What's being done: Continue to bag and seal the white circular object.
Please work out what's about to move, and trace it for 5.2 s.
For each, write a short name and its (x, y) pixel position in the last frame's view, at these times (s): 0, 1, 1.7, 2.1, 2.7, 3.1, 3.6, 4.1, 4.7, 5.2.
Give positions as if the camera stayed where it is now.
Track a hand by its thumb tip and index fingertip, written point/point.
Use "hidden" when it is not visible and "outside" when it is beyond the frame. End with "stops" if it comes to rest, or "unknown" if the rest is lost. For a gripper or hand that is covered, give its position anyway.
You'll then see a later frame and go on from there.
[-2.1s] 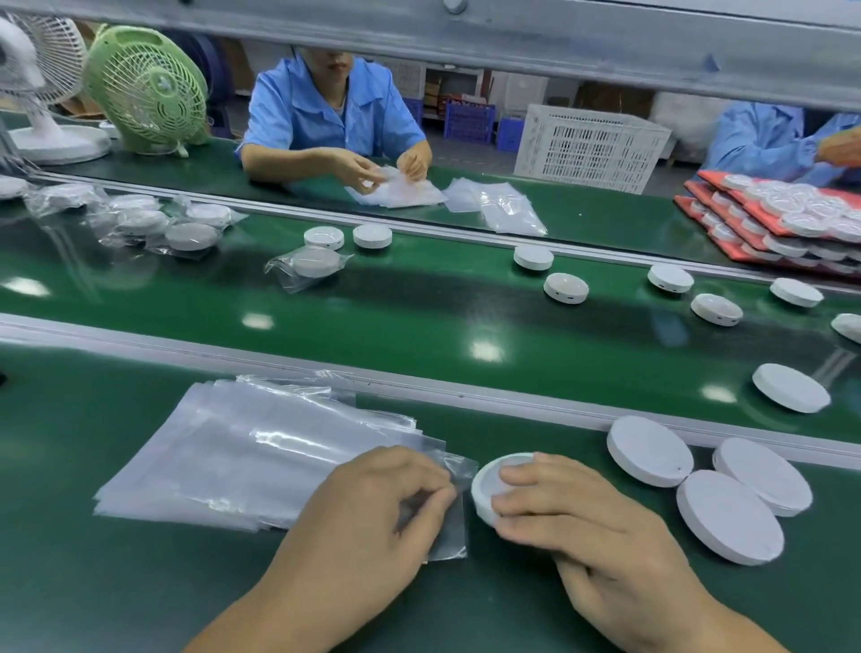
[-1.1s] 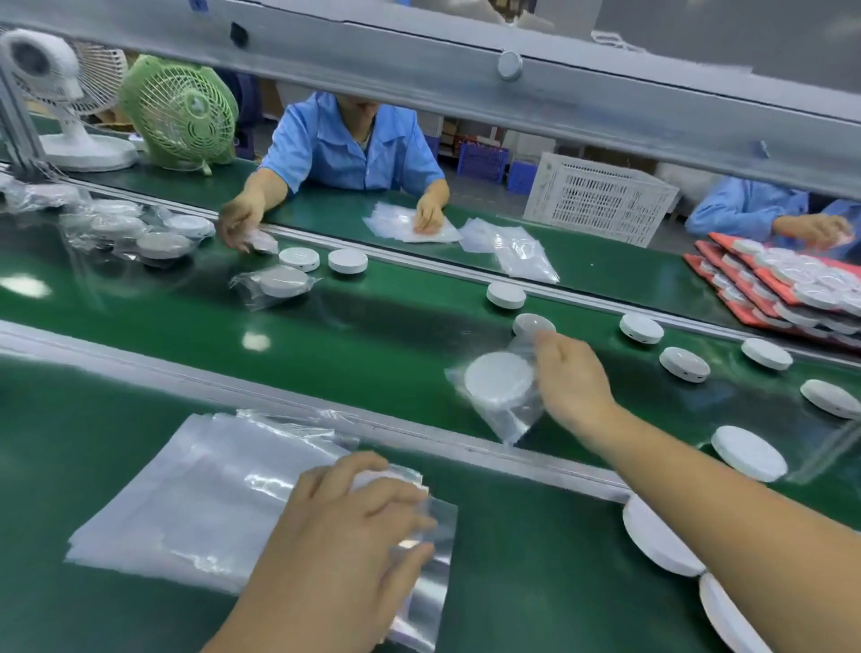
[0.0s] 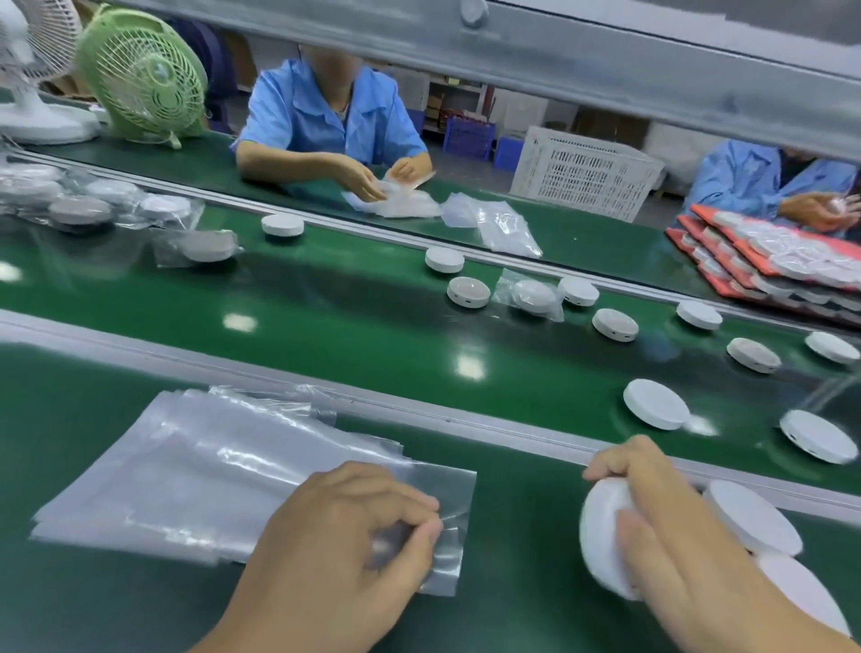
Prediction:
white round disc: (612, 536) (455, 444) (179, 254) stops
white round disc: (655, 403) (655, 403) (539, 384) (437, 526) (371, 530) (478, 293) (281, 263) stops
white round disc: (818, 436) (818, 436) (818, 436) (818, 436) (818, 436) (681, 409) (608, 394) (498, 491) (389, 471) (468, 302)
clear plastic bag: (430, 525) (464, 440) (175, 260) stops
clear plastic bag: hidden hidden (381, 505) (378, 531) (400, 546) (475, 294) (281, 264) stops
clear plastic bag: hidden hidden hidden hidden hidden hidden (411, 520) (411, 509) (413, 524) (467, 306)
left hand: (444, 541)/(449, 545) (422, 485)/(421, 423) (407, 580)/(405, 579) (409, 503)/(425, 502) (410, 491)/(410, 443) (432, 580)/(430, 582) (419, 543)/(418, 558) (424, 501)/(441, 494) (401, 473)/(392, 402) (419, 572)/(422, 587)
right hand: (615, 510)/(585, 483) (479, 361)/(508, 420) (520, 393)/(530, 364) (469, 535)/(449, 487) (421, 511)/(458, 528) (522, 300)/(510, 314) (584, 402)/(593, 373) (520, 487)/(498, 444) (427, 442)/(476, 489) (480, 310)/(472, 315)

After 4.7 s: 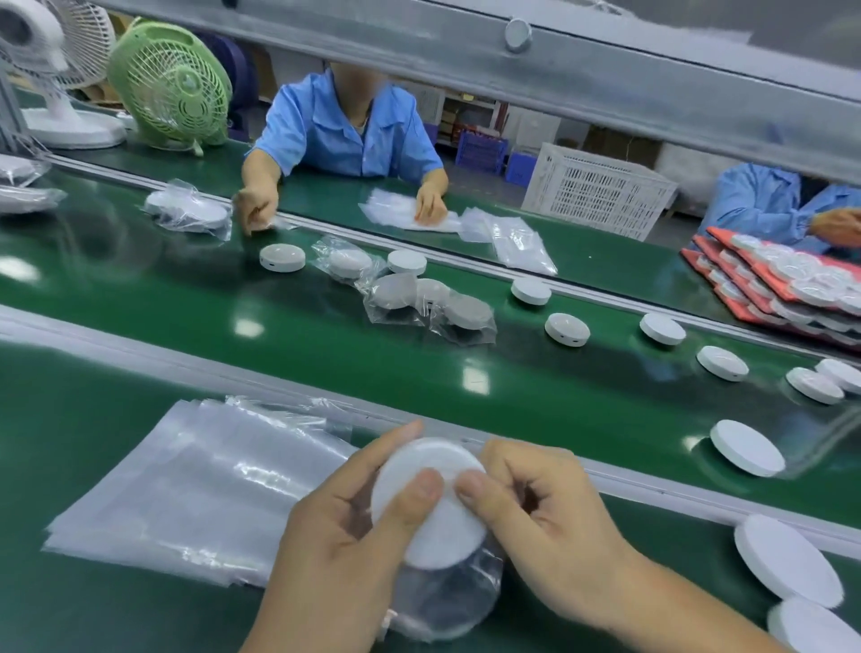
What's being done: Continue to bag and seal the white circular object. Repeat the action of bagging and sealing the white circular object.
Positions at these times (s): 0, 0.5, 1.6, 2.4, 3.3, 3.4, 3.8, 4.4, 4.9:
white round disc: (428, 502) (486, 319) (353, 300) stops
white round disc: (814, 630) hidden (613, 626) (482, 445) (487, 308) stops
white round disc: (747, 447) (747, 447) (747, 447) (747, 447) (610, 463) (559, 516) (536, 571) (530, 554) (559, 554)
clear plastic bag: (437, 552) (483, 322) (355, 307) stops
clear plastic bag: hidden (425, 531) (485, 610) (493, 447) (480, 307) stops
clear plastic bag: hidden hidden hidden (424, 525) (421, 534) (426, 530) (444, 575) (445, 557) (464, 578)
left hand: (432, 501)/(422, 425) (441, 602)/(441, 617) (480, 556)/(498, 558) (434, 514)/(430, 453) (442, 592)/(438, 588) (445, 555)/(448, 553) (515, 637)/(498, 512) (493, 597)/(474, 476) (491, 579)/(465, 467)
right hand: (458, 469)/(504, 518) (498, 327)/(489, 332) (601, 591)/(608, 559) (519, 354)/(523, 398) (612, 417)/(577, 430) (569, 459)/(543, 438) (520, 543)/(551, 516) (546, 501)/(555, 478) (566, 493)/(581, 484)

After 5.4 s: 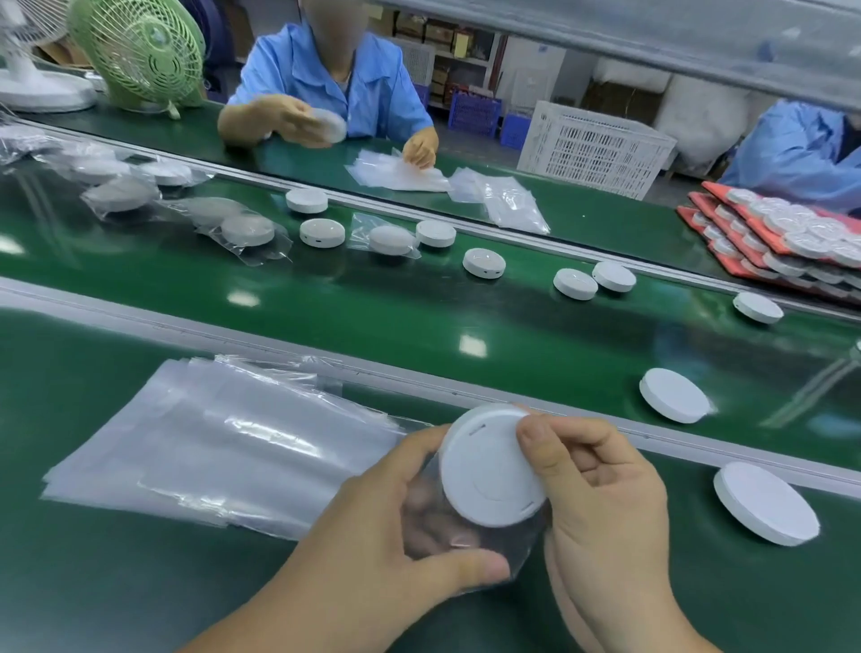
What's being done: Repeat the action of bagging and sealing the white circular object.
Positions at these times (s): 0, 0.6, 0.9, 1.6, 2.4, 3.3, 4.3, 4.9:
white round disc: (492, 464) (549, 443) (482, 509) (443, 392) (426, 270) stops
white round disc: (674, 394) (674, 394) (674, 394) (674, 394) (592, 395) (493, 540) hidden (586, 548)
clear plastic bag: (471, 518) (458, 543) (406, 501) (455, 391) (426, 278) stops
clear plastic bag: hidden hidden hidden (402, 480) (410, 492) (422, 536) (450, 529) (458, 558)
left hand: (513, 564)/(487, 432) (485, 589)/(477, 590) (435, 484)/(433, 492) (415, 448)/(419, 402) (435, 501)/(439, 514) (497, 562)/(495, 483) (489, 549)/(478, 427) (473, 579)/(468, 586)
right hand: (532, 422)/(528, 420) (571, 435)/(549, 387) (540, 497)/(503, 491) (474, 323)/(499, 362) (595, 379)/(564, 377) (491, 528)/(506, 510) (553, 458)/(578, 436) (585, 485)/(572, 445)

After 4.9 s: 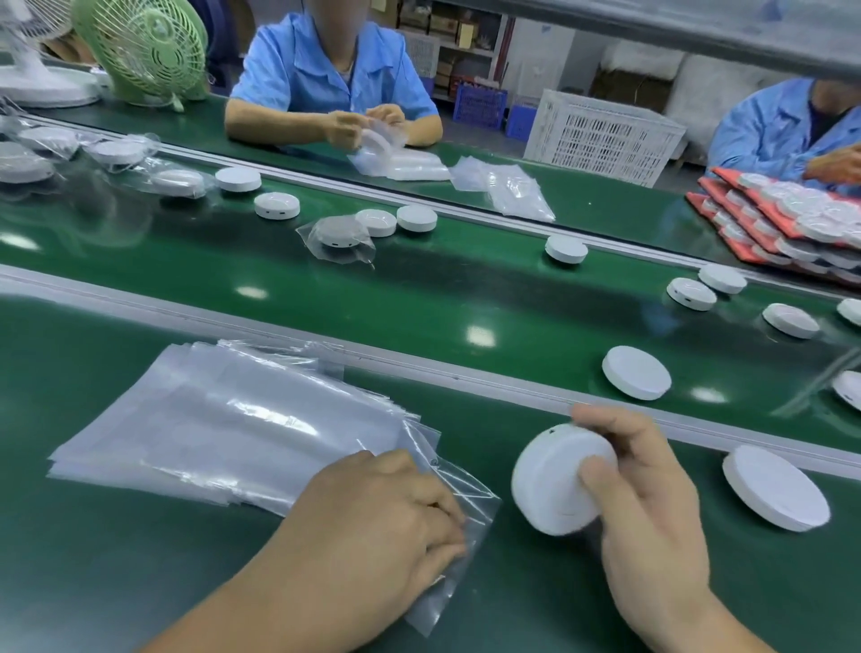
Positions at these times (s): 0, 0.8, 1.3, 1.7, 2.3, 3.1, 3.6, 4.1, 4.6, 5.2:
white round disc: (561, 479) (436, 529) (469, 221) (163, 152) stops
white round disc: (636, 372) (636, 372) (636, 372) (531, 335) (470, 442) (440, 474) (454, 337) (435, 223) stops
white round disc: (850, 390) (850, 390) (850, 390) (850, 390) (850, 390) (850, 390) (850, 390) (675, 352) (602, 336) (425, 446)
clear plastic bag: (451, 525) (446, 500) (470, 224) (163, 153) stops
clear plastic bag: hidden hidden (389, 417) (385, 457) (398, 469) (407, 486) (466, 349) (445, 223) stops
clear plastic bag: hidden hidden hidden hidden hidden hidden (428, 462) (425, 465) (428, 479) (383, 461)
left hand: (472, 555)/(467, 564) (438, 436)/(442, 405) (425, 508)/(439, 528) (422, 487)/(431, 498) (413, 433)/(431, 441) (454, 512)/(454, 442) (429, 421)/(410, 362) (415, 538)/(419, 551) (427, 538)/(433, 532) (418, 449)/(432, 430)
right hand: (585, 464)/(572, 422) (443, 474)/(473, 494) (484, 265)/(498, 284) (549, 329)/(554, 338) (503, 452)/(506, 443) (478, 473)/(482, 465) (470, 274)/(495, 314) (493, 270)/(489, 293) (602, 345)/(607, 322) (474, 462)/(455, 454)

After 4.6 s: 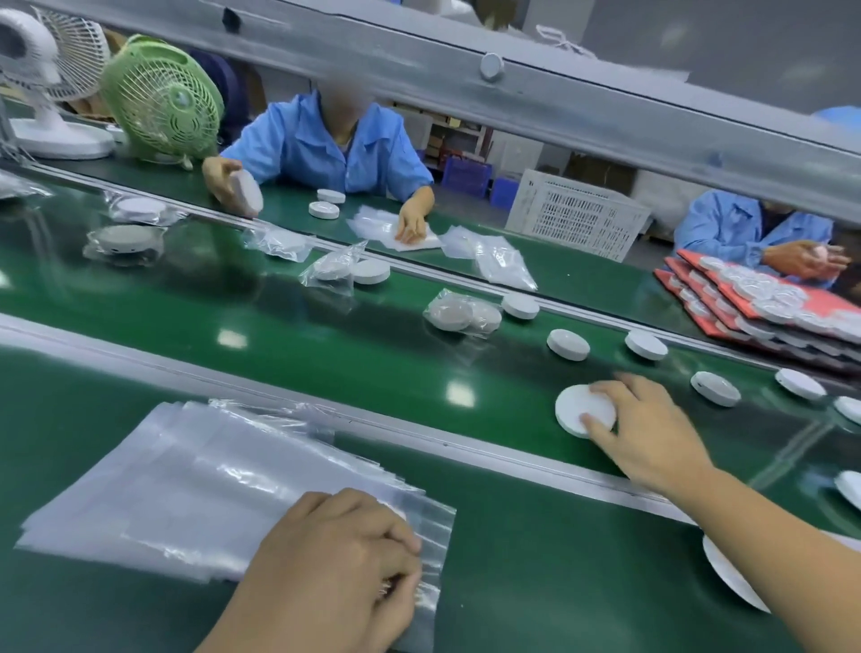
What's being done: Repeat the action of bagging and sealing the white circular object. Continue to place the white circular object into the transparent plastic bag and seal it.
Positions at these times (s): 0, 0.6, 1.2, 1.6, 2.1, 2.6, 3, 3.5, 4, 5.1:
white round disc: (585, 409) (441, 539) (453, 397) (446, 307) (420, 336) stops
white round disc: (737, 572) (737, 572) (737, 572) (761, 573) (775, 574) (628, 514) (464, 549) (446, 475) (480, 317) (397, 309)
white round disc: hidden (741, 469) (741, 469) (741, 469) (741, 469) (741, 469) (741, 469) (741, 469) hidden (437, 529)
clear plastic bag: (424, 559) (395, 547) (436, 423) (443, 317) (422, 331) stops
clear plastic bag: hidden hidden (410, 545) (411, 531) (411, 555) (422, 564) (424, 560) (447, 471) (475, 324) (394, 315)
clear plastic bag: hidden hidden hidden hidden hidden hidden hidden hidden (397, 506) (413, 568)
left hand: (415, 622)/(422, 615) (412, 523)/(426, 504) (412, 493)/(400, 432) (419, 599)/(426, 603) (426, 593)/(424, 591) (420, 573)/(421, 584) (463, 564)/(462, 513) (413, 479)/(409, 440) (413, 584)/(410, 592) (452, 555)/(464, 496)
right hand: (584, 415)/(588, 392) (466, 538)/(448, 530) (441, 406)/(442, 404) (441, 344)/(442, 344) (780, 625)/(779, 586) (643, 529)/(630, 516) (479, 560)/(500, 566) (462, 387)/(485, 439) (491, 330)/(485, 345) (455, 565)/(458, 483)

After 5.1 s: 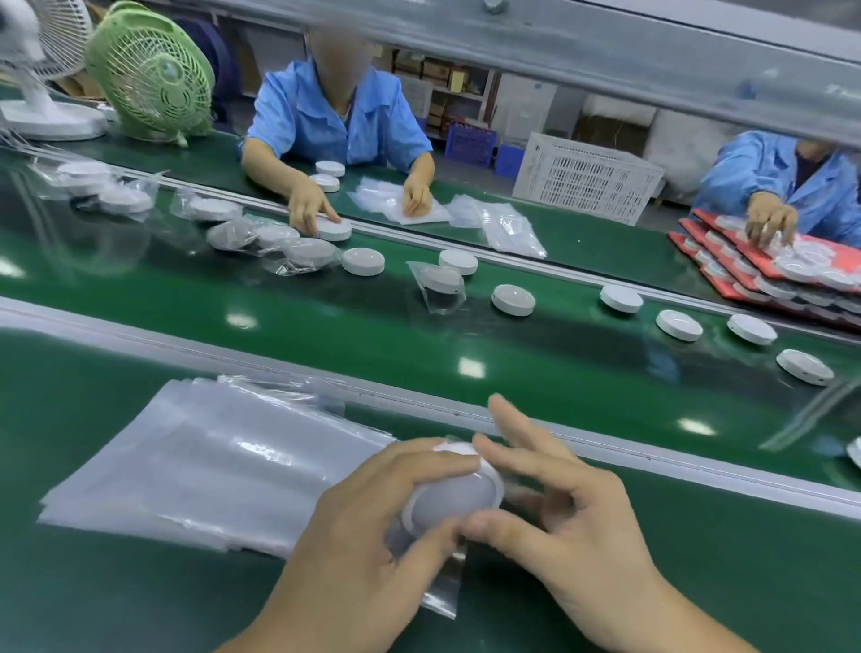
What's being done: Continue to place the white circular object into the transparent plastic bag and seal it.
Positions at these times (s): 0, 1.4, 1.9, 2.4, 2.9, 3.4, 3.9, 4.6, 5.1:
white round disc: (452, 493) (636, 540) (556, 557) (559, 539) (502, 289) (488, 285) stops
white round disc: hidden (846, 456) (846, 456) (846, 456) (737, 425) (698, 414) (543, 506) (523, 467) (484, 290)
clear plastic bag: (428, 532) (491, 545) (498, 557) (509, 527) (499, 290) (485, 291) stops
clear plastic bag: hidden hidden hidden (461, 588) (459, 497) (481, 526) (477, 488) (520, 468) (482, 298)
left hand: (467, 520)/(478, 462) (492, 585)/(483, 597) (449, 510)/(465, 497) (457, 480)/(467, 448) (472, 558)/(466, 566) (496, 514)/(486, 501) (466, 474)/(456, 484) (502, 439)/(488, 403) (488, 481)/(496, 461)
right hand: (471, 530)/(471, 450) (547, 519)/(533, 466) (511, 528)/(466, 522) (471, 497)/(470, 475) (503, 323)/(485, 314) (709, 434)/(708, 409) (592, 511)/(540, 492) (501, 438)/(515, 426) (512, 291)/(517, 311)

